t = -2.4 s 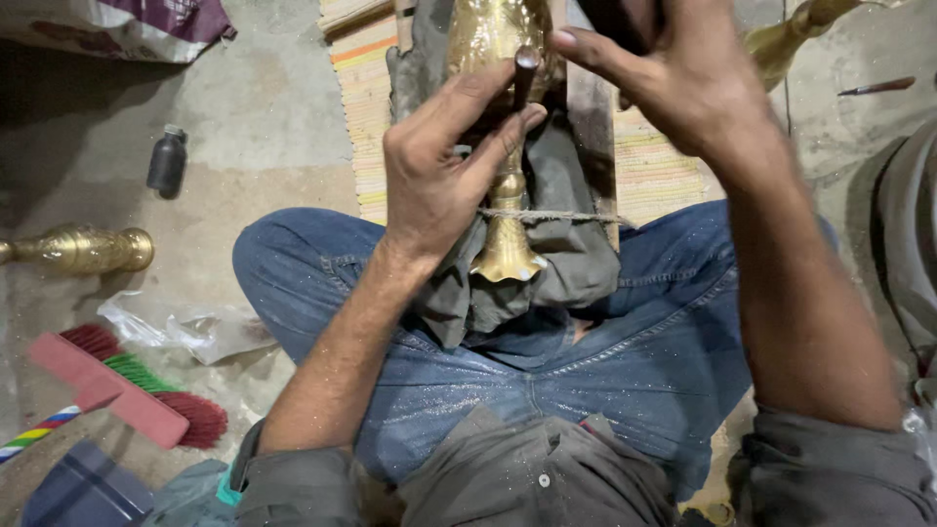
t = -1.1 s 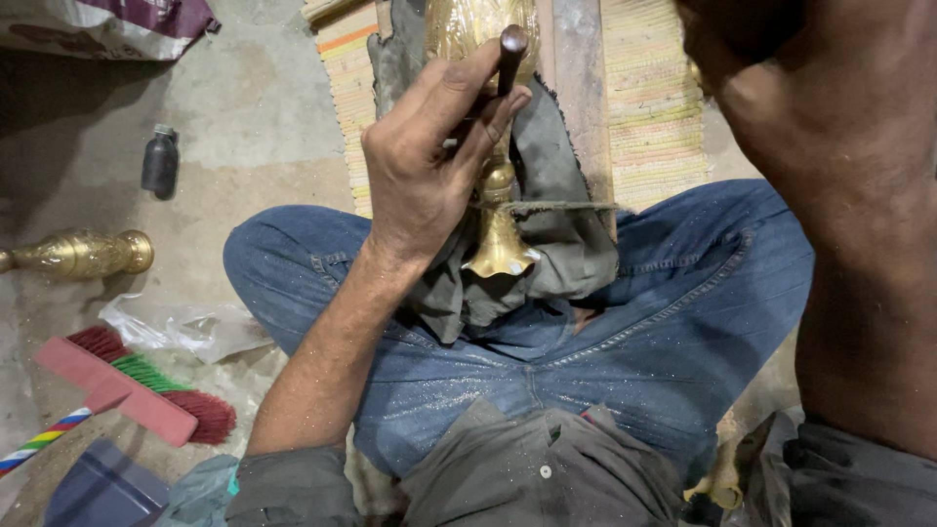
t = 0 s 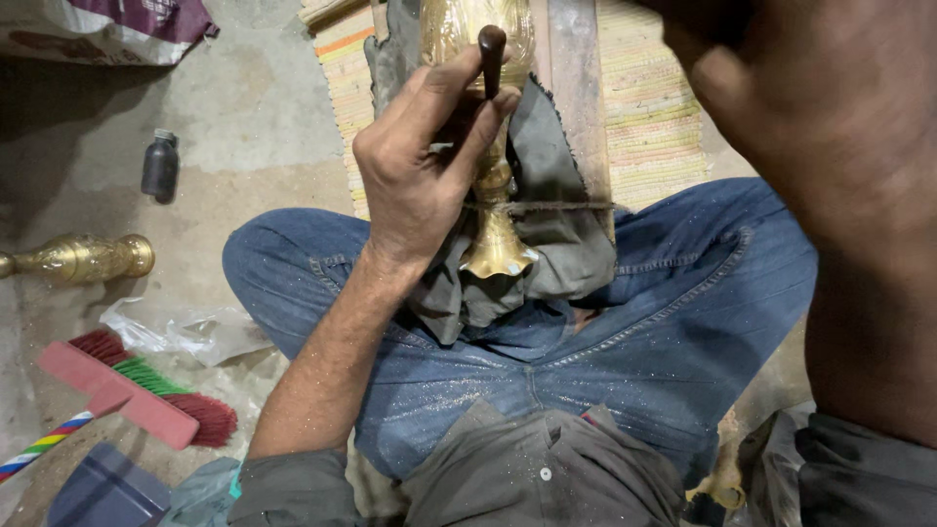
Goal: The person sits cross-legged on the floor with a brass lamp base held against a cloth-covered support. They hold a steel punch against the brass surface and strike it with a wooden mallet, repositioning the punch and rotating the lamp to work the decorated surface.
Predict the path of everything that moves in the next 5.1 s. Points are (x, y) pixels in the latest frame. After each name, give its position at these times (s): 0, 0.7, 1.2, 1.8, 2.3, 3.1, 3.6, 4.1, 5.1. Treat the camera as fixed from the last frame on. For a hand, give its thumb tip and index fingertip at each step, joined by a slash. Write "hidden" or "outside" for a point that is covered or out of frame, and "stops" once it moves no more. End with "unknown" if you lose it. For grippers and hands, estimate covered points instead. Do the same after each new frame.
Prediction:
wooden mallet: (695, 15) (695, 17) (596, 30) (686, 22) (695, 20) (576, 26) (676, 15) stops
left hand: (506, 104)/(482, 48) (504, 106)/(478, 57) (500, 107)/(476, 60) (498, 107)/(471, 61) (498, 108)/(471, 68) (497, 117)/(478, 80) (502, 113)/(478, 59) (498, 109)/(473, 64) (497, 110)/(472, 73)
right hand: (699, 32)/(706, 29) (672, 37)/(693, 35) (674, 49)/(697, 19) (665, 34)/(686, 33) (670, 23)/(696, 28) (673, 28)/(692, 24) (658, 29)/(679, 19) (657, 26)/(680, 25) (663, 15)/(678, 26)

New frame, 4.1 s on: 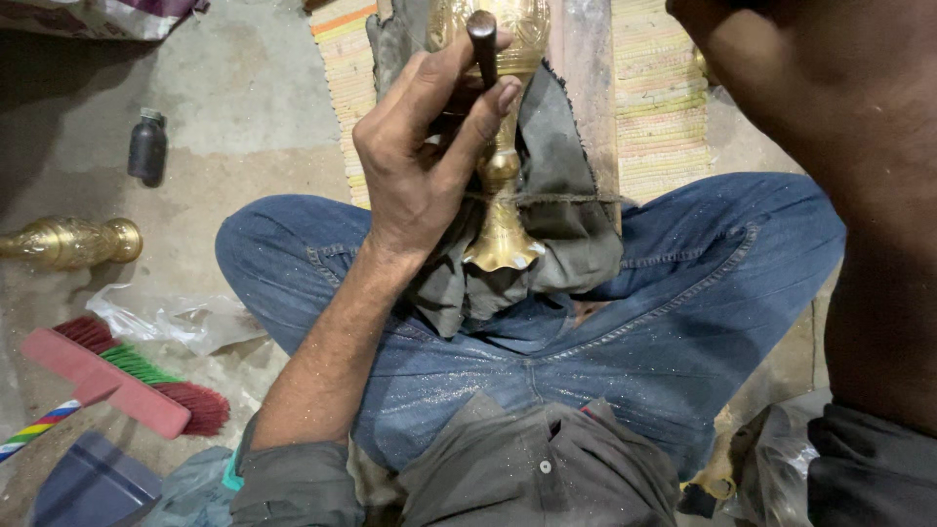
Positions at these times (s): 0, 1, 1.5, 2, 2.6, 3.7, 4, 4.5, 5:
steel punch: (485, 54) (485, 60) (487, 74) (484, 74) (389, 49) (443, 98) (474, 207) (469, 228) (446, 245)
wooden mallet: (710, 9) (703, 6) (587, 20) (593, 22) (683, 21) (725, 193) (663, 331) (606, 375) (606, 375)
thin gray rope: (539, 198) (539, 198) (539, 198) (539, 198) (539, 198) (539, 198) (537, 193) (521, 236) (526, 249)
left hand: (507, 97)/(483, 48) (506, 97)/(482, 57) (507, 100)/(490, 49) (500, 105)/(479, 59) (423, 67)/(391, 17) (442, 122)/(455, 93) (496, 220)/(484, 180) (484, 247)/(482, 224) (472, 258)/(482, 239)
right hand: (676, 13)/(700, 13) (682, 2)/(697, 14) (677, 17)/outside (690, 22)/(719, 15) (677, 55)/(695, 6) (671, 215)/(687, 214) (662, 347)/(668, 300) (564, 246)/(568, 210) (569, 253)/(565, 220)

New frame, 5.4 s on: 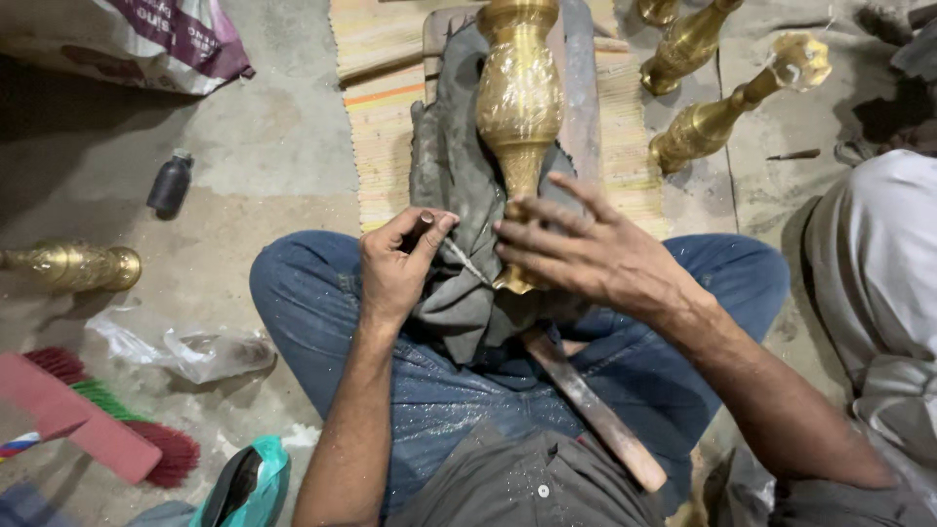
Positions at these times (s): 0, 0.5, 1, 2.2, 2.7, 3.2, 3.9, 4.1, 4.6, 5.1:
steel punch: (417, 231) (429, 236) (482, 214) hidden hidden hidden (476, 290) (484, 292) (501, 286) (520, 279)
engraved brass lamp base: (518, 132) (518, 130) (589, 88) hidden hidden (94, 211) stops
engraved brass lamp base: (717, 119) (717, 119) (717, 119) (717, 119) hidden hidden (521, 126) (522, 109) (529, 101) (522, 122)
thin gray rope: (471, 266) (470, 267) (532, 252) (532, 252) (532, 252) (532, 252) (532, 252) (473, 253) (518, 274) (554, 269)
left hand: (446, 220)/(443, 215) (453, 221)/(455, 202) (504, 198)/(510, 164) unknown
right hand: (553, 267)/(500, 243) (552, 297)/(534, 269) (736, 160)/(725, 147) unknown

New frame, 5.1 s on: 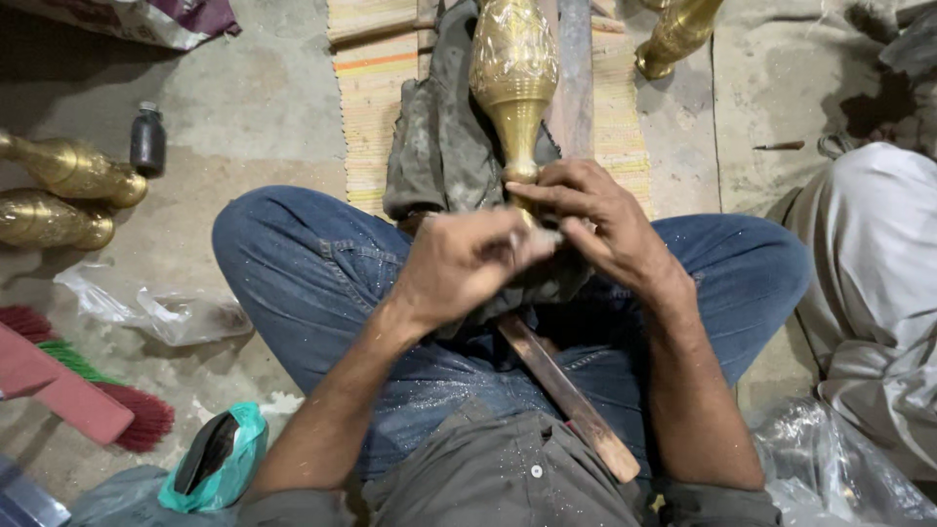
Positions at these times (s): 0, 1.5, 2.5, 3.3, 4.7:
steel punch: (505, 249) (469, 186) (425, 157) (447, 96) (499, 81)
wooden mallet: (568, 398) (568, 398) (568, 398) (568, 398) (630, 53)
thin gray rope: (539, 234) (539, 181) (529, 204) (537, 209) (537, 209)
left hand: (537, 252)/(520, 244) (504, 193)/(490, 189) (445, 158)/(436, 135) (468, 109)/(452, 73) (522, 111)/(504, 67)
right hand: (557, 217)/(520, 191) (533, 270)/(519, 246) (504, 284)/(485, 253) (526, 309)/(531, 281) (669, 81)/(684, 74)

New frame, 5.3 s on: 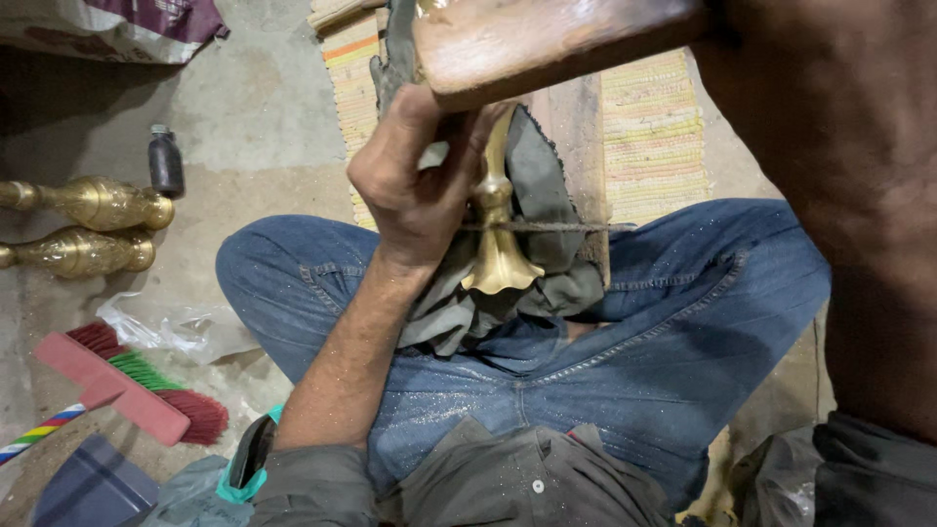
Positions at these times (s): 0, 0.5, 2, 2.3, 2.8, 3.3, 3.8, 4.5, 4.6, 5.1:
steel punch: (371, 67) (304, 60) hidden hidden hidden hidden hidden (466, 73) (467, 75) (476, 96)
wooden mallet: (586, 41) (585, 16) (571, 46) (581, 55) (574, 22) (585, 28) (573, 22) (597, 6) (594, 9) (583, 27)
engraved brass lamp base: (495, 132) (477, 94) (509, 89) stops
left hand: (494, 110)/(469, 81) (319, 65)/(291, 32) (483, 111)/(446, 78) (479, 124)/(442, 87) (497, 116)/(466, 81) (501, 114)/(437, 55) (504, 114)/(468, 72) (503, 110)/(451, 53) (501, 111)/(459, 59) (500, 111)/(465, 62)
right hand: (688, 70)/(730, 23) (534, 64)/(564, 11) (716, 34)/(726, 17) (712, 22)/(718, 3) (703, 30)/(708, 8) (695, 28)/(700, 4) (695, 31)/(700, 2) (699, 33)/(701, 4) (698, 33)/(698, 2) (698, 26)/outside

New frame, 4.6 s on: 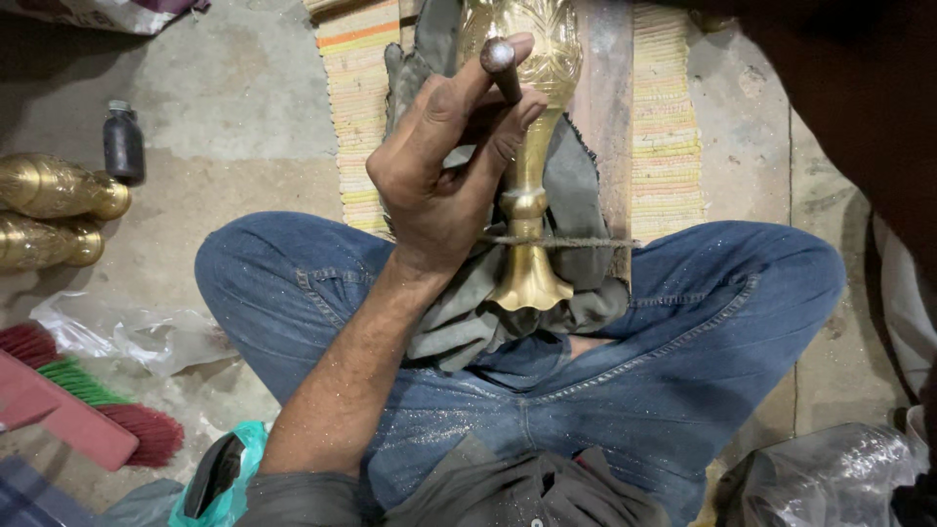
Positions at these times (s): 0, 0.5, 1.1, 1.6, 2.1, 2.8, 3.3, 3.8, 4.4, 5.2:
steel punch: (505, 73) (514, 97) (509, 69) (511, 63) (514, 69) (519, 89) (518, 75) (520, 82) (497, 115) (536, 107)
wooden mallet: (657, 15) (643, 32) hidden hidden hidden (651, 35) hidden hidden (679, 1) outside
left hand: (534, 115)/(503, 54) (534, 115)/(510, 59) (537, 118)/(511, 54) (535, 111)/(506, 48) (540, 115)/(515, 54) (537, 120)/(512, 69) (540, 120)/(511, 58) (538, 117)/(514, 66) (540, 130)/(524, 88) (554, 137)/(530, 78)
right hand: (743, 52)/(750, 20) (745, 45)/(755, 9) (743, 43)/(753, 1) (737, 44)/outside (732, 51)/(738, 8) (741, 46)/outside unknown

